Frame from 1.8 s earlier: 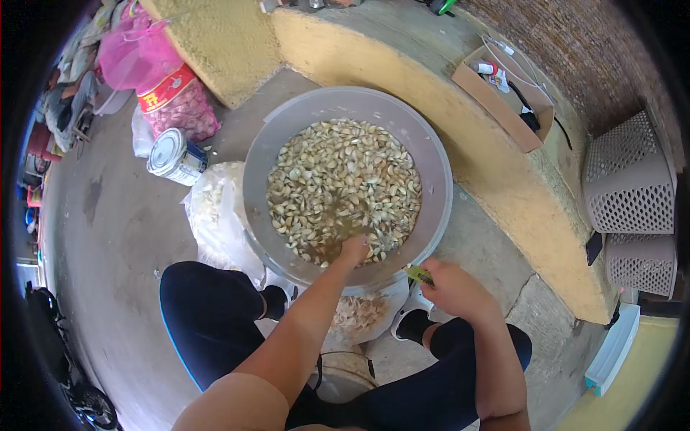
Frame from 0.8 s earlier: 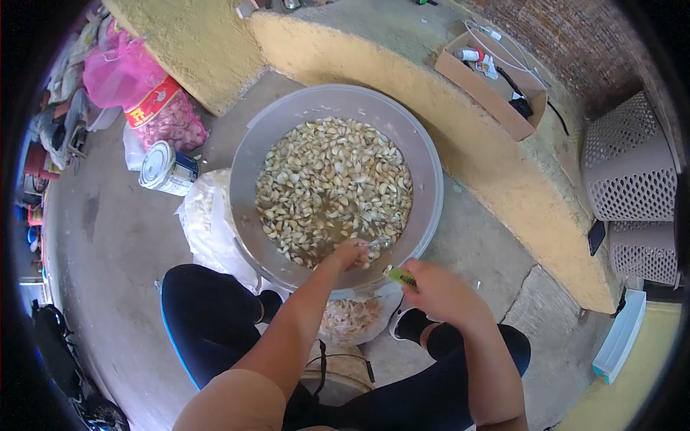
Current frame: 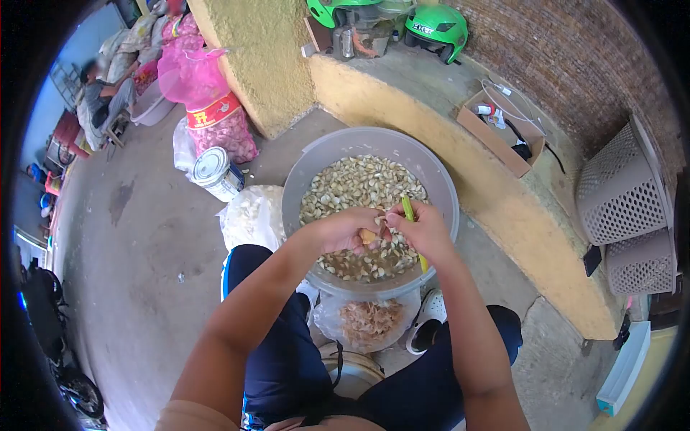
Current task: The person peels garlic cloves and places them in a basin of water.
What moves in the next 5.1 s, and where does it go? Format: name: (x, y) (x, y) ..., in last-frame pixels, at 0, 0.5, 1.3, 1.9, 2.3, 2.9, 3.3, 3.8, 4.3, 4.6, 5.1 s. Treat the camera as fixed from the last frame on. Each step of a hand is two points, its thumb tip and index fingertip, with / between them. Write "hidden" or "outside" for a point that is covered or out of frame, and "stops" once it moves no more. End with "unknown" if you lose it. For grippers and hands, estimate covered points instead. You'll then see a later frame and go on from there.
small yellow-green knife: (412, 221) (403, 242) (388, 251) (401, 226) (414, 216) (408, 241) (420, 220) (415, 239) (410, 233) (408, 237) (399, 233)
handful of garlic cloves: (372, 232) (349, 206) (345, 201) (357, 215) (364, 217) (375, 207) (375, 201) (376, 208) (372, 202) (369, 199) (360, 197)
left hand: (382, 228)/(393, 226) (349, 193)/(371, 183) (345, 194)/(361, 184) (358, 203)/(370, 195) (375, 195)/(379, 203) (388, 209)/(390, 204) (386, 205)/(387, 199) (387, 217)/(393, 205) (381, 202)/(388, 196) (383, 197)/(382, 190) (364, 179)/(378, 180)
right hand: (389, 218)/(391, 216) (392, 254)/(400, 252) (386, 259)/(393, 257) (377, 210)/(378, 211) (392, 199)/(393, 199) (401, 200)/(398, 210) (396, 206)/(398, 208) (403, 204)/(401, 211) (400, 199)/(396, 208) (393, 204)/(391, 212) (385, 237)/(397, 244)

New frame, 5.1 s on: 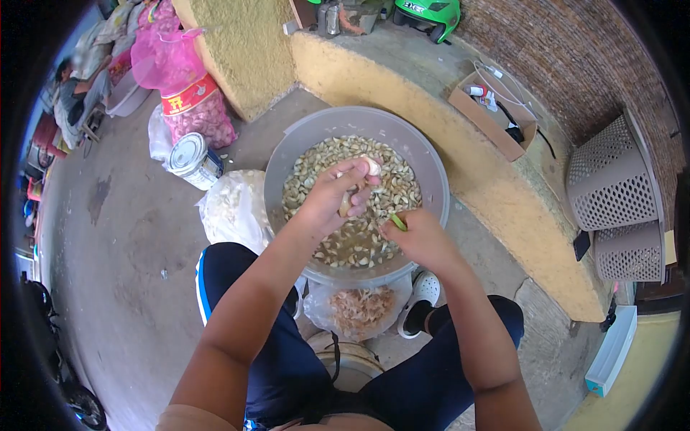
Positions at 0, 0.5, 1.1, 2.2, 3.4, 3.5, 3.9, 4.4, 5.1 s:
small yellow-green knife: (399, 223) (409, 217) (410, 204) (408, 200) (410, 208) (406, 201) (405, 203) (402, 204) (398, 206)
handful of garlic cloves: (358, 185) (354, 185) (367, 191) (365, 185) (369, 189) (369, 194) (367, 196) (364, 198) (361, 201)
left hand: (363, 165)/(377, 165) (363, 175)/(375, 167) (379, 199)/(388, 185) (380, 186)/(384, 178) (378, 198)/(378, 182) (379, 205)/(382, 186) (383, 211)/(386, 192) (383, 210)/(384, 194) (377, 210)/(378, 195)
right hand: (384, 228)/(396, 235) (390, 208)/(401, 203) (384, 205)/(404, 210) (388, 197)/(401, 199) (383, 198)/(396, 201) (380, 202)/(394, 204) (381, 203)/(391, 210) stops

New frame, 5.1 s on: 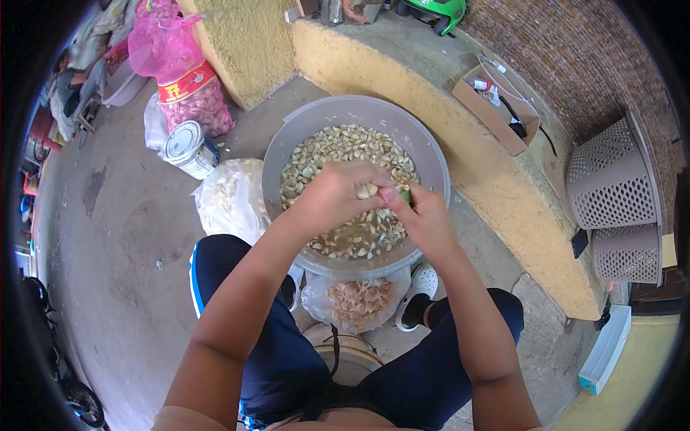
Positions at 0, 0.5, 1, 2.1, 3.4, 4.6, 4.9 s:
small yellow-green knife: (405, 197) (414, 193) (415, 199) (423, 211) (433, 204) (437, 222) (411, 238)
handful of garlic cloves: (368, 191) (377, 189) (374, 186) (373, 182) (378, 183) (363, 203) (348, 208)
left hand: (385, 200)/(386, 185) (394, 203)/(403, 181) (393, 195)/(398, 185) (384, 173)/(395, 170) (390, 185)/(389, 175) (374, 207)/(381, 191) (357, 217)/(357, 205)
right hand: (384, 193)/(397, 206) (397, 190)/(391, 196) (392, 200)/(401, 203) (396, 187)/(401, 192) (408, 188)/(411, 194) (417, 196)/(415, 198) (388, 247)/(393, 245)

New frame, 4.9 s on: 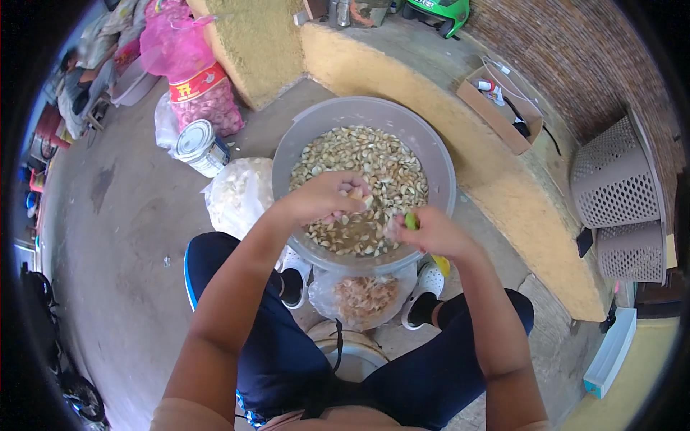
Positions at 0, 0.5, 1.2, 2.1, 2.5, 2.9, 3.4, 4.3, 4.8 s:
small yellow-green knife: (416, 228) (374, 289) (375, 266) (425, 208) (429, 208) (428, 205) (423, 206) (445, 210) (448, 212)
handful of garlic cloves: (356, 197) (259, 216) (262, 221) (371, 206) (385, 206) (390, 200) (389, 196) (396, 170) (404, 178)
left hand: (364, 206)/(365, 195) (266, 234)/(260, 220) (268, 213)/(269, 219) (401, 190)/(401, 194) (417, 194)/(403, 196) (417, 187)/(405, 191) (412, 182)/(401, 187) (411, 165)/(417, 157) (419, 188)/(425, 173)
right hand: (394, 236)/(399, 235) (381, 298)/(386, 288) (375, 277)/(381, 264) (397, 216)/(412, 213) (402, 219)/(423, 212) (402, 211)/(425, 210) (400, 210)/(417, 207) (426, 189)/(423, 201) (431, 188)/(429, 192)

